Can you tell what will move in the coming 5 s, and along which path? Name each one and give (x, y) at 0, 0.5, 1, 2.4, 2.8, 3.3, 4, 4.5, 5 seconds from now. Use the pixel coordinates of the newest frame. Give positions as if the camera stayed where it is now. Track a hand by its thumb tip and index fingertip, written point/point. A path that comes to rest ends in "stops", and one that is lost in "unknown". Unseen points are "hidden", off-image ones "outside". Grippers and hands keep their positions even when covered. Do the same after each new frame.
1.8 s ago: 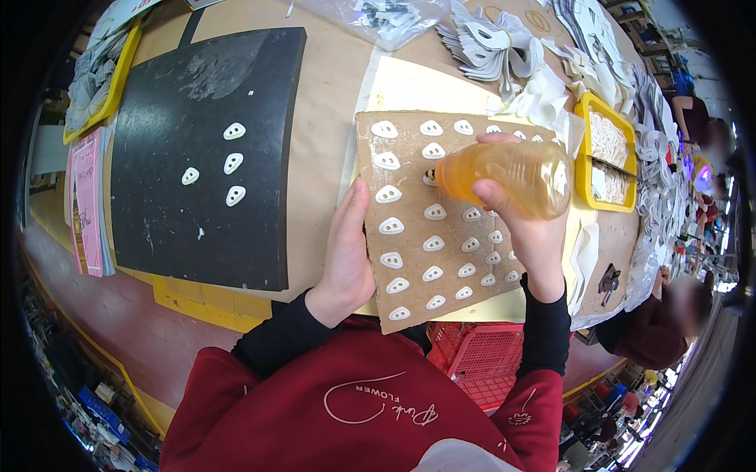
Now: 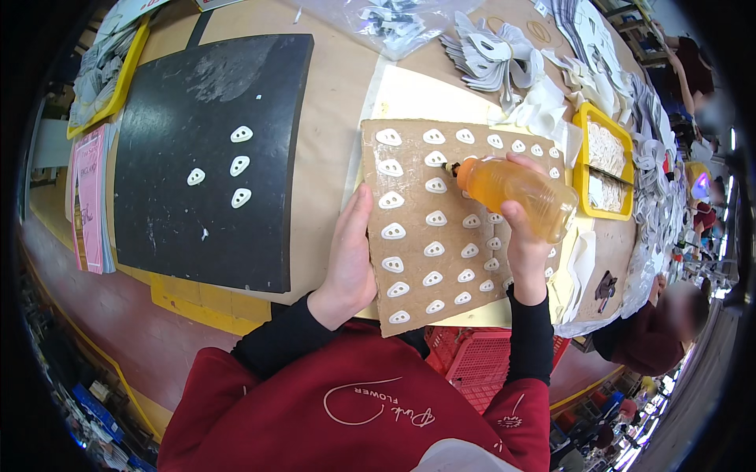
orange glue squeeze bottle: (515, 195) (500, 192) (499, 143) (513, 164) (535, 158) (521, 159) (527, 156) (514, 160) (500, 147)
right hand: (492, 206)/(515, 155) (466, 207)/(490, 154) (463, 158)/(482, 116) (490, 171)/(507, 134) (536, 156)/(527, 132) (524, 149)/(513, 139) (537, 153)/(521, 128) (500, 164)/(514, 129) (472, 150)/(492, 114)

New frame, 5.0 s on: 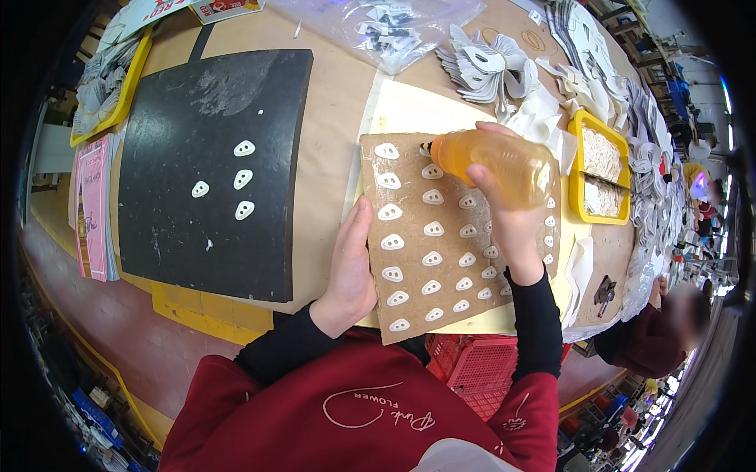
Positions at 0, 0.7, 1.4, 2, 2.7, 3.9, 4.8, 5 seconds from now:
brown cardboard sheet with white pieces: (462, 230) (462, 230) (463, 230) (476, 222) (494, 196) (494, 202) stops
orange glue squeeze bottle: (494, 164) (501, 134) (500, 161) (604, 288) (489, 360) (461, 370) (484, 343) (482, 341)
left hand: (360, 199)/(389, 190) (361, 199)/(391, 189) (362, 200)/(392, 189) (353, 185)/(388, 175) (403, 123)/(413, 98) (413, 131)/(428, 98) (414, 133)/(426, 98) unknown
right hand: (466, 167)/(486, 131) (479, 134)/(487, 122) (481, 159)/(497, 130) (636, 308)/(610, 252) (483, 402)/(498, 325) (415, 395)/(469, 338) (441, 375)/(483, 293) (435, 368)/(473, 288)

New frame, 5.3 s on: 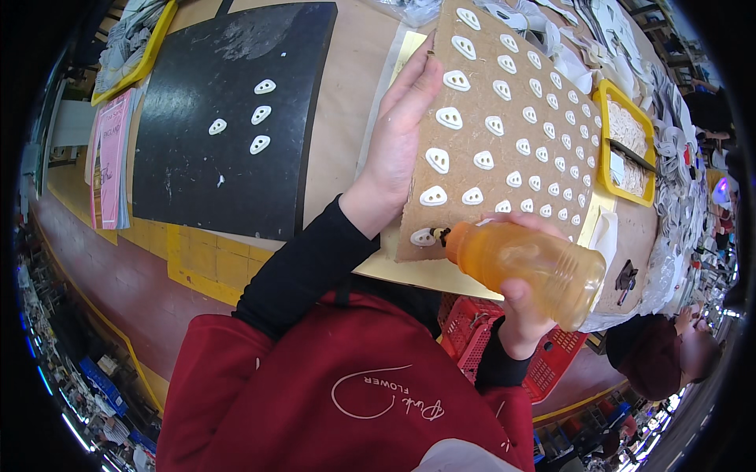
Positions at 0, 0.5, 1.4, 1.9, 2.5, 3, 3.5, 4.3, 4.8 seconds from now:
orange glue squeeze bottle: (523, 267) (516, 291) (514, 273) (541, 267) (511, 275) (498, 279) (519, 235) (541, 242) (518, 276)
right hand: (479, 299)/(520, 214) (480, 322)/(515, 242) (456, 292)/(502, 217) (542, 301)/(542, 210) (474, 322)/(520, 233) (438, 310)/(499, 224) (457, 264)/(498, 174) (532, 266)/(533, 186) (480, 305)/(521, 228)

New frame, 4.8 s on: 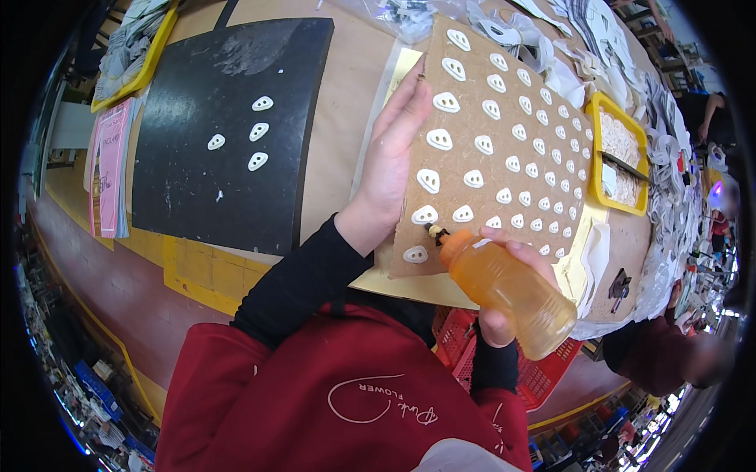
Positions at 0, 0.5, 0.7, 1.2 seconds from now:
orange glue squeeze bottle: (507, 290) (544, 257) (517, 264) (508, 270)
right hand: (470, 318)/(510, 243) (569, 299)/(546, 206) (515, 302)/(524, 212) (465, 312)/(516, 218)

